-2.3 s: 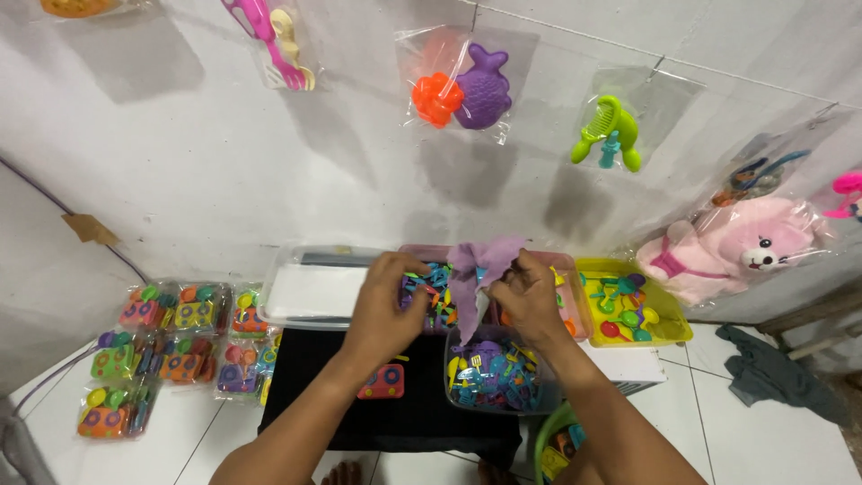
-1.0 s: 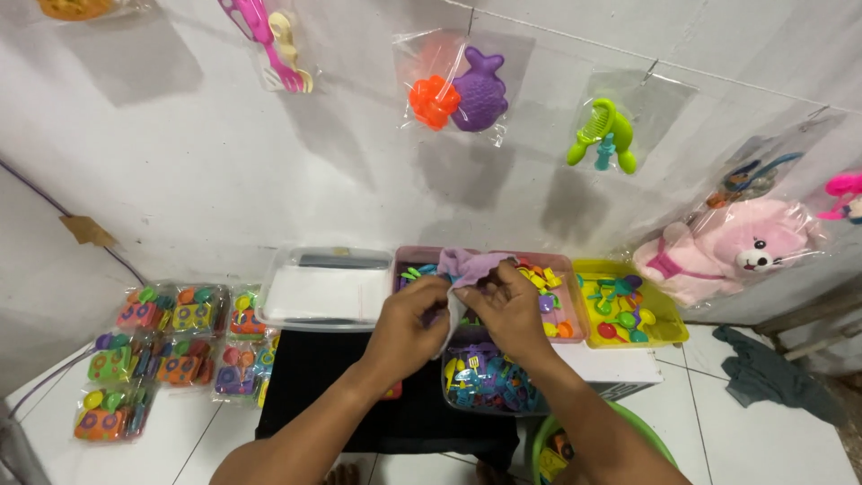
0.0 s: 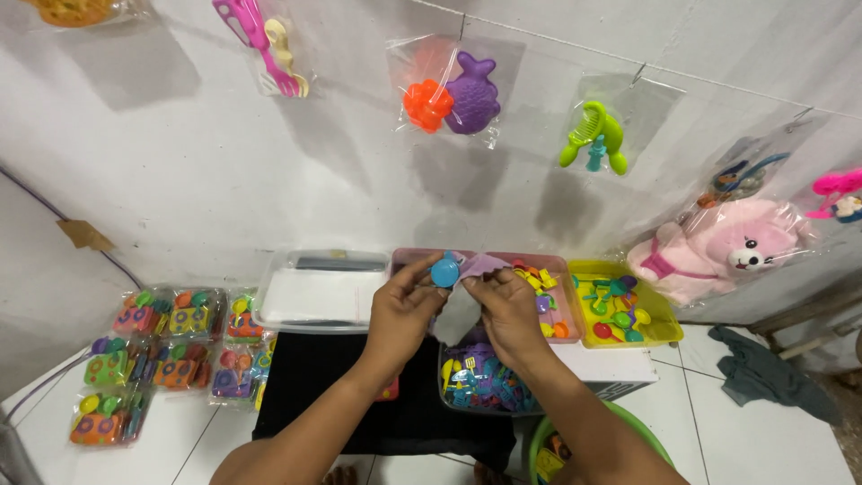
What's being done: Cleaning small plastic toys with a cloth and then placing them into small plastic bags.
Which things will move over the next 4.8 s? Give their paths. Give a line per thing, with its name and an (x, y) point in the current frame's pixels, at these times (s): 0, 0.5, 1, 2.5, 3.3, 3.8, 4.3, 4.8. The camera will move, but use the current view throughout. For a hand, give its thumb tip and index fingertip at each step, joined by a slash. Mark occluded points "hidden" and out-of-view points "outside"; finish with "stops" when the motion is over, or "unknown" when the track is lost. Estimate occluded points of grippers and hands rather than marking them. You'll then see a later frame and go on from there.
purple cleaning cloth: (470, 284) (468, 275) (458, 286) (553, 284) (546, 276) (540, 275) (539, 276) (531, 277)
small blue toy cup: (444, 272) (428, 270) (432, 274) (416, 379) stops
left hand: (446, 295)/(441, 254) (430, 280)/(429, 262) (435, 284)/(431, 271) (409, 394)/(407, 377) (443, 316)/(443, 302) (451, 310)/(450, 302) (442, 321)/(441, 312) (439, 285)/(442, 281)
right hand: (465, 277)/(479, 273) (488, 272)/(488, 265) (460, 301)/(454, 303) (587, 250)/(577, 251) (585, 262)/(582, 256) (572, 258)/(568, 252) (570, 258)/(568, 256) (556, 258)/(551, 255)

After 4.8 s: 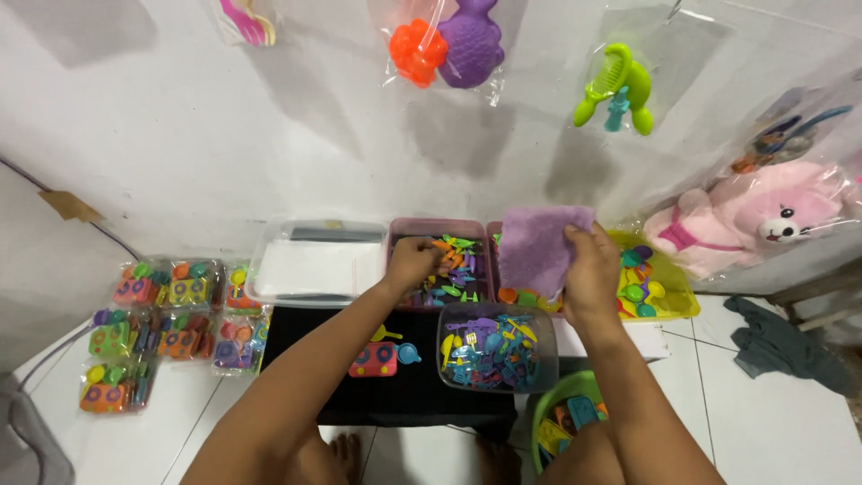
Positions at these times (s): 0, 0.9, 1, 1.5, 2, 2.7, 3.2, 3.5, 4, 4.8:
purple cleaning cloth: (541, 248) (449, 236) (445, 234) (433, 237) (428, 222) (440, 234) (502, 252) (516, 250) stops
small orange toy piece: (442, 247) (411, 237) (410, 239) (404, 247) (399, 255) (398, 236) (396, 320) (396, 331) (397, 351) (397, 351)
left hand: (442, 255)/(445, 250) (417, 245)/(423, 222) (416, 243)/(422, 221) (403, 231)/(415, 212) (403, 241)/(417, 231) (406, 242)/(415, 224) (407, 312)/(414, 310) (403, 348)/(409, 348) (417, 302)/(416, 301) (415, 282)/(412, 283)
right hand: (571, 227)/(566, 224) (437, 293)/(441, 303) (435, 296)/(441, 306) (426, 296)/(429, 304) (431, 279)/(422, 283) (435, 288)/(437, 297) (533, 233)/(533, 244) (547, 233)/(548, 242) stops

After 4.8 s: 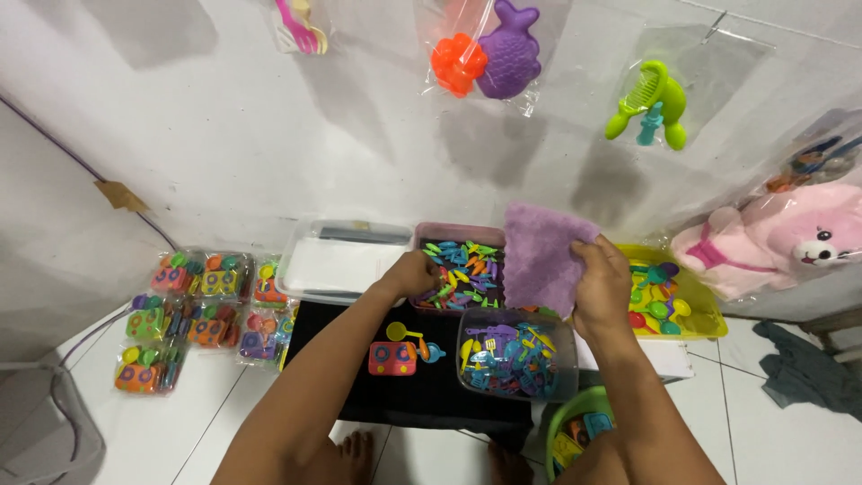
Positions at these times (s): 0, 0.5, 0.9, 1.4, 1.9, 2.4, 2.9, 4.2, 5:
purple cleaning cloth: (543, 256) (525, 228) (472, 234) (456, 236) (466, 232) (455, 241) (462, 233) (460, 240) (459, 274)
small green toy piece: hidden (464, 251) (458, 251) (449, 251) (437, 252) (438, 257) (439, 260) (438, 265) (412, 240)
left hand: (438, 283)/(435, 284) (453, 251)/(455, 242) (453, 241)/(458, 228) (434, 219)/(453, 231) (434, 226)/(456, 241) (430, 221)/(450, 237) (441, 248)/(446, 235) (440, 254)/(449, 241) (407, 241)/(408, 223)
right hand: (576, 242)/(572, 242) (537, 258)/(529, 269) (461, 284)/(465, 291) (460, 281)/(462, 288) (465, 277)/(466, 281) (452, 284)/(459, 294) (463, 279)/(467, 290) (457, 284)/(461, 290) (480, 284)/(472, 289)

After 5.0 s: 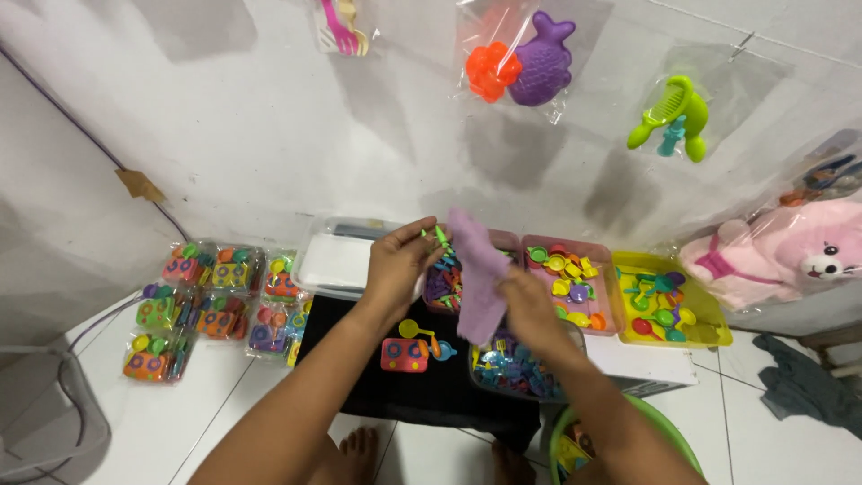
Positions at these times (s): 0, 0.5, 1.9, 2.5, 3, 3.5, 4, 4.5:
purple cleaning cloth: (478, 275) (588, 262) (587, 255) (597, 245) (483, 231) (513, 237) (512, 265) (525, 253)
small green toy piece: (442, 238) hidden hidden (420, 355) stops
bunch of purple toy utensils: hidden hidden hidden (519, 281) (516, 264) (512, 243) (499, 229) (472, 209)
left hand: (430, 239)/(431, 222) (428, 340)/(432, 339) (519, 334)/(518, 330) (519, 281)/(506, 260) (478, 239)/(492, 233) (500, 256)/(499, 223) (499, 249)/(491, 241) (467, 225)/(467, 223)
right hand: (499, 286)/(490, 291) (630, 257)/(634, 256) (624, 253)/(624, 240) (635, 246)/(634, 242) (494, 281)/(486, 261) (517, 251)/(509, 263) (522, 241)/(525, 243) (558, 233)/(548, 250)

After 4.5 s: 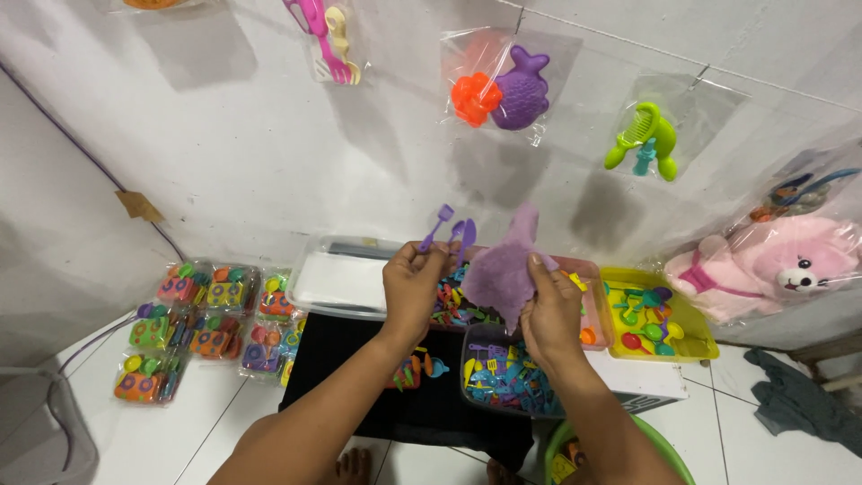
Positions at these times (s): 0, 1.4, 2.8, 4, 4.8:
purple cleaning cloth: (505, 272) (514, 273) (512, 274) (509, 281) (444, 286)
bunch of purple toy utensils: (453, 232) (487, 255) (476, 270) (475, 303) (456, 247)
left hand: (448, 247)/(449, 245) (481, 283)/(483, 268) (472, 281)/(472, 279) (478, 293)/(489, 297) (438, 247)/(443, 245)
right hand: (535, 252)/(527, 268) (510, 276)/(514, 269) (504, 283)/(510, 281) (495, 294)/(499, 279) (447, 313)/(445, 265)

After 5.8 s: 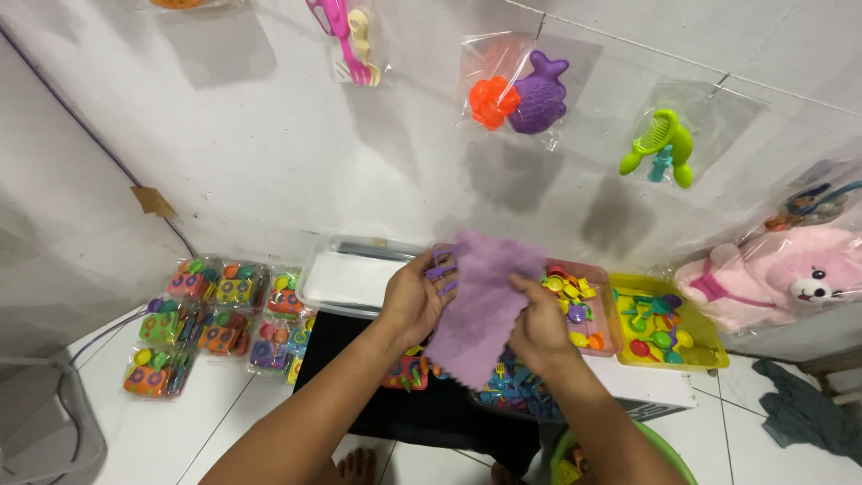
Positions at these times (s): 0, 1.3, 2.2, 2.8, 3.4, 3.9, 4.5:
purple cleaning cloth: (481, 303) (495, 281) (474, 290) (513, 292) (480, 294) (507, 284) (466, 269)
bunch of purple toy utensils: (442, 269) (476, 259) (455, 247) (456, 258) (480, 251) (485, 262) hidden
left hand: (428, 247)/(450, 250) (471, 280)/(487, 259) (444, 254)/(464, 249) (447, 262)/(465, 250) (467, 280)/(481, 266) (469, 272)/(487, 254) (444, 266)/(464, 260)
right hand: (516, 267)/(497, 272) (513, 303)/(490, 267) (492, 317)/(476, 263) (541, 272)/(530, 273) (497, 296)/(488, 265) (519, 281)/(508, 282) (479, 311)/(463, 252)

